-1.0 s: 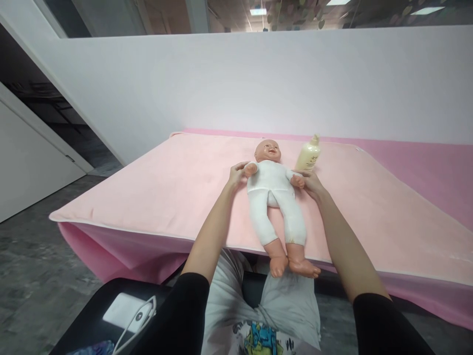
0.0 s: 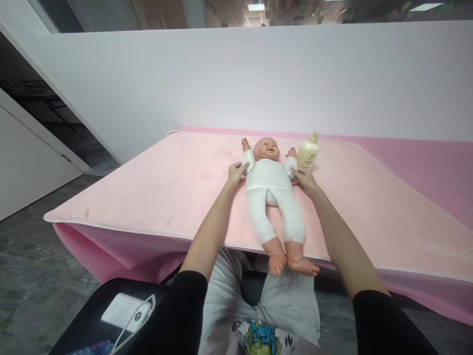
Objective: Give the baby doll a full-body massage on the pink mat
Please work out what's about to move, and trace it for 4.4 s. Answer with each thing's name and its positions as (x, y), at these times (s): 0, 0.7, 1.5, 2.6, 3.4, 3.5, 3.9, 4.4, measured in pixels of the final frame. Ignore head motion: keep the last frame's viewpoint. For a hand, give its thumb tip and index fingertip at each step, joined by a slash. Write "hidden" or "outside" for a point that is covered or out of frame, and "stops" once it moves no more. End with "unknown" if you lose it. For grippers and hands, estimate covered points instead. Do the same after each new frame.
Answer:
right hand: (287, 169)/(289, 173) (291, 177)/(292, 172) (286, 169)/(288, 173) (292, 178)/(292, 172) (288, 171)/(289, 173) (288, 172)/(289, 173) stops

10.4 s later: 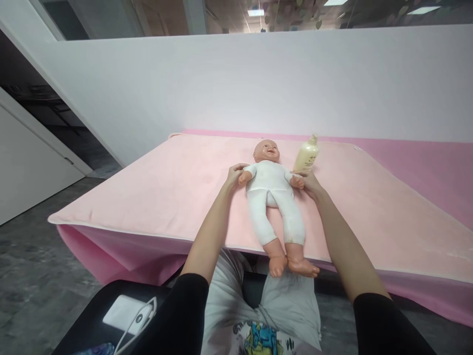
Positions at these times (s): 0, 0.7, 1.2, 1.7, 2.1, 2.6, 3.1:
right hand: (291, 178)/(291, 175) (287, 172)/(288, 175) (293, 175)/(294, 176) (300, 174)/(303, 172) (311, 168)/(312, 171) (318, 165)/(314, 170) (327, 175)/(331, 175)

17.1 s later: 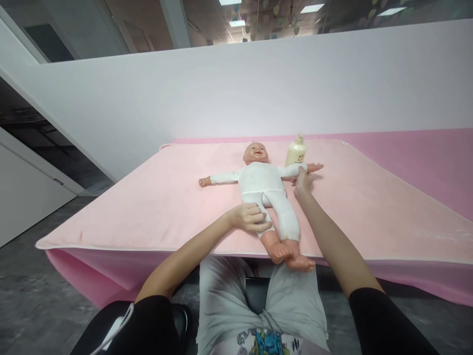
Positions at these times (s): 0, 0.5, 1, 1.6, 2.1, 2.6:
left hand: (266, 225)/(267, 226) (247, 204)/(248, 186) (253, 209)/(253, 191) (265, 221)/(270, 224) unknown
right hand: (300, 168)/(303, 167) (281, 170)/(280, 161) (279, 170)/(281, 161) (300, 166)/(306, 164) (277, 173)/(276, 162) (282, 168)/(285, 162)

